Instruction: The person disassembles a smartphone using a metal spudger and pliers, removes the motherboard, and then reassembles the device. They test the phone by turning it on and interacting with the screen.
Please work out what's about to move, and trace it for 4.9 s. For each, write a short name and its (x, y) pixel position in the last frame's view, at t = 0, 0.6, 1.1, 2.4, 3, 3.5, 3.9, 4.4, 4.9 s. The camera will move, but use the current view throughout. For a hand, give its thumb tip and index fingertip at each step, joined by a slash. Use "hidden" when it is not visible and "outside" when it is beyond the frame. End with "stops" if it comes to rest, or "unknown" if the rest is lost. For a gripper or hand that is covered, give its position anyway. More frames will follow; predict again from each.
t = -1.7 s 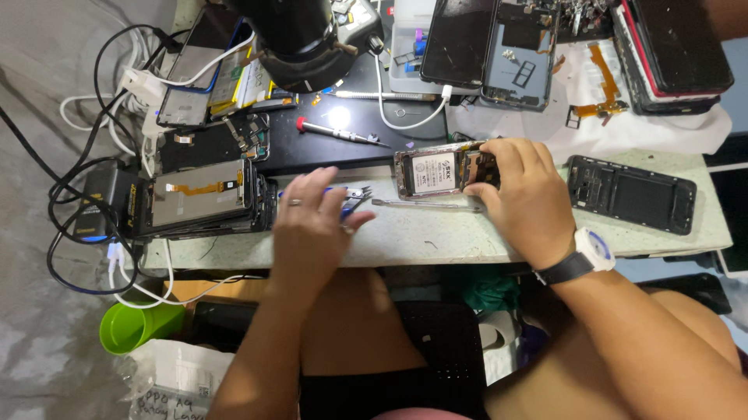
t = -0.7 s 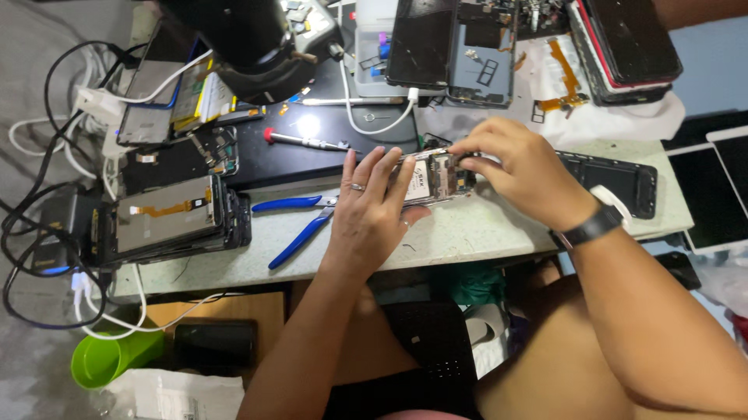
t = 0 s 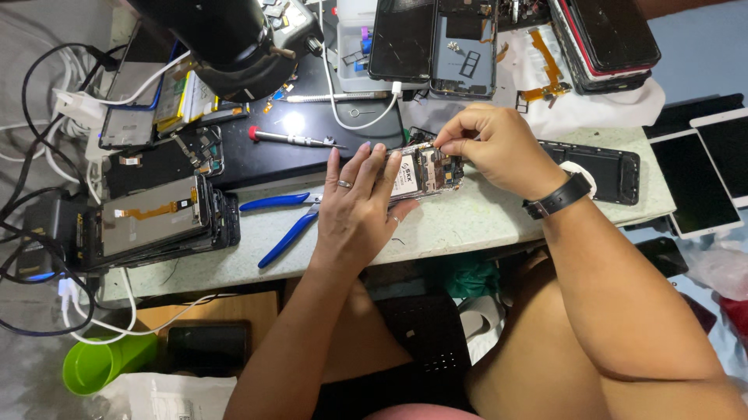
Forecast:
opened phone chassis with white-labelled battery: (415, 171) (415, 174) (415, 182) (417, 194) (417, 194) (420, 191) (418, 187) stops
phone motherboard: (439, 169) (440, 171) (443, 180) (447, 188) (447, 188) (460, 196) hidden hidden hidden
red-capped precision screwdriver: (293, 139) (293, 139) (293, 139) (300, 153) (358, 167) (452, 168) (473, 169) (475, 171) hidden
left hand: (416, 206)/(395, 153) (416, 208)/(397, 153) (404, 213)/(403, 210) (293, 161)/(296, 158) (351, 177)/(346, 157) (468, 174)/(464, 151) (486, 179)/(483, 152) (486, 179)/(487, 154) (472, 205)/(508, 186)
right hand: (446, 149)/(442, 144) (443, 150)/(437, 142) (451, 157)/(443, 150) (396, 250)/(401, 242) (476, 179)/(477, 169) (482, 205)/(478, 187) (482, 205)/(477, 188) (481, 205)/(473, 190) (485, 192)/(477, 177)

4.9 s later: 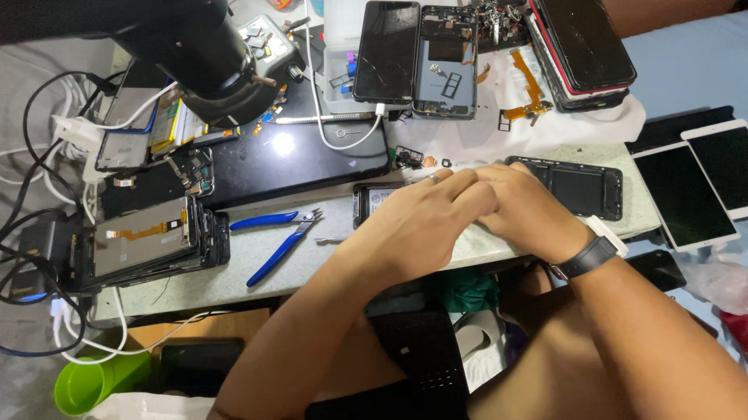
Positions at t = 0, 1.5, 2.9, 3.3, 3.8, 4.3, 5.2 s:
left hand: (451, 225)/(485, 206) (488, 208)/(472, 187) (478, 209)/(467, 184) (475, 197)/(464, 190) (477, 205)/(463, 186) (474, 198)/(458, 183) (411, 163)/(383, 173)
right hand: (470, 210)/(462, 195) (471, 208)/(476, 193) (484, 192)/(484, 185) (477, 200)/(479, 187) (475, 204)/(475, 188) (483, 200)/(478, 188) (461, 197)/(470, 193)

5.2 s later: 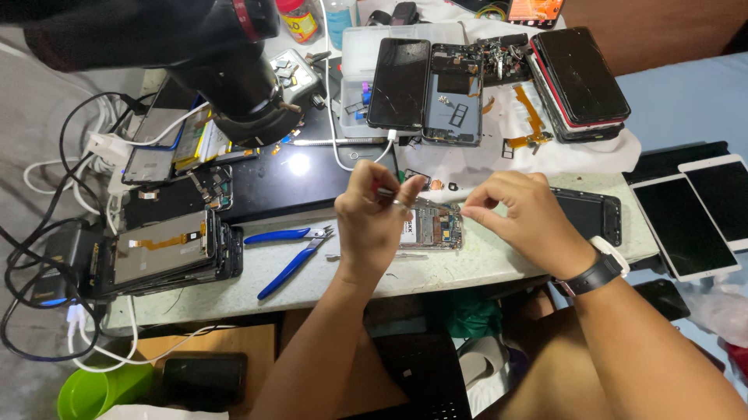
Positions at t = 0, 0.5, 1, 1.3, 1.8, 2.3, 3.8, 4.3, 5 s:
red-capped precision screwdriver: (395, 196) (375, 199) (297, 188) (312, 188) (312, 183) (302, 167) stops
left hand: (421, 179)/(395, 187) (396, 184)/(378, 191) (298, 194)/(300, 181) (297, 193)/(305, 184) (302, 195)/(302, 177) (394, 255)/(390, 238) (327, 206)/(324, 184) (378, 265)/(378, 256) (378, 261)/(377, 255)
right hand: (466, 212)/(475, 209) (442, 221)/(442, 208) (432, 252)/(429, 200) (431, 255)/(434, 207) (432, 253)/(424, 205) (432, 253)/(426, 203) (445, 224)/(435, 181) (448, 225)/(443, 199) (451, 230)/(444, 204)

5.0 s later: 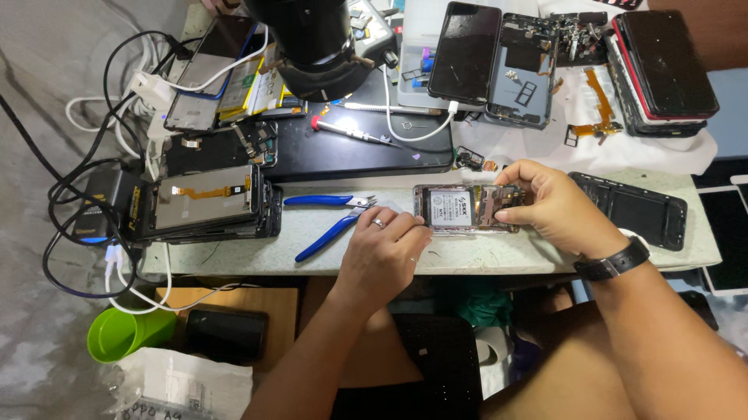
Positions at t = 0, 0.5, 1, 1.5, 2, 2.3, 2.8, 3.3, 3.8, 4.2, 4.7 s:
phone motherboard: (500, 204) (502, 207) (503, 236) (503, 241) (501, 202) (503, 199) (501, 199) (501, 200) (505, 205) stops
blue-handled cutting pliers: (332, 213) (332, 213) (332, 213) (332, 213) (332, 213) (332, 213) (348, 210) (365, 229) (472, 273) stops
left hand: (426, 240)/(426, 234) (424, 238)/(425, 235) (423, 239)/(425, 234) (425, 240)/(425, 234) (426, 239)/(425, 234) (418, 234)/(418, 232) (350, 226)/(337, 211) (383, 238)/(374, 238) (469, 278)/(473, 278) (472, 273)/(476, 276) (474, 270)/(472, 285)
right hand: (499, 216)/(495, 189) (503, 218)/(501, 200) (518, 251)/(508, 239) (522, 261)/(512, 250) (513, 198)/(510, 184) (513, 192)/(509, 180) (514, 189)/(506, 181) (515, 192)/(505, 183) stops

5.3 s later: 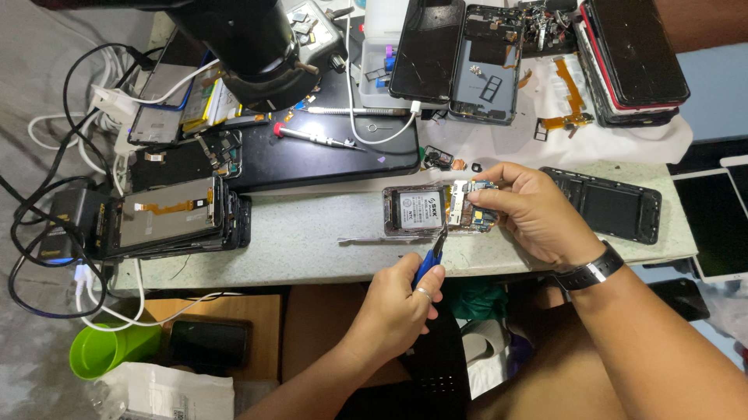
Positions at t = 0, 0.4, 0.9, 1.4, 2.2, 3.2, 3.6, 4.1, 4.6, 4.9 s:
phone motherboard: (472, 204) (475, 202) (475, 192) (473, 223) (454, 169) (445, 167) stops
blue-handled cutting pliers: (429, 266) (426, 259) (343, 215) (332, 208) (324, 209) stops
left hand: (443, 268)/(437, 288) (441, 264)/(435, 284) (352, 231)/(325, 223) (345, 219)/(323, 208) (430, 174)/(428, 154) (435, 188)/(428, 159) stops
right hand: (478, 193)/(474, 185) (482, 189)/(478, 184) (489, 189)/(480, 176) (482, 200)/(471, 173) (518, 149)/(517, 149) (465, 175)/(462, 162) (464, 175)/(462, 166) (461, 174)/(464, 169) (478, 170)/(482, 154) (461, 183)/(462, 171)

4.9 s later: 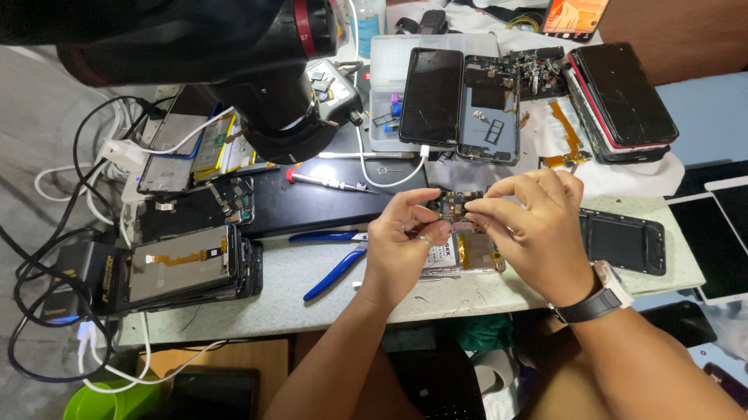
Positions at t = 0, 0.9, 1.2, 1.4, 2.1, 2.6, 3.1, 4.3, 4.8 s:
phone motherboard: (459, 208) (457, 212) (458, 217) (465, 225) (467, 230) (469, 233) (469, 232) (435, 191) (427, 192)
left hand: (445, 226)/(438, 194) (453, 229)/(444, 199) (451, 234)/(449, 202) (452, 241)/(456, 209) (452, 246)/(461, 213) (454, 245)/(469, 219) (458, 244)/(467, 215) (429, 217)/(411, 186) (425, 217)/(415, 199)
right hand: (473, 221)/(474, 210) (475, 220)/(479, 207) (480, 230)/(480, 218) (489, 234)/(477, 222) (503, 238)/(482, 226) (499, 247)/(487, 231) (501, 247)/(487, 228) (460, 205)/(464, 193) (435, 200)/(436, 186)

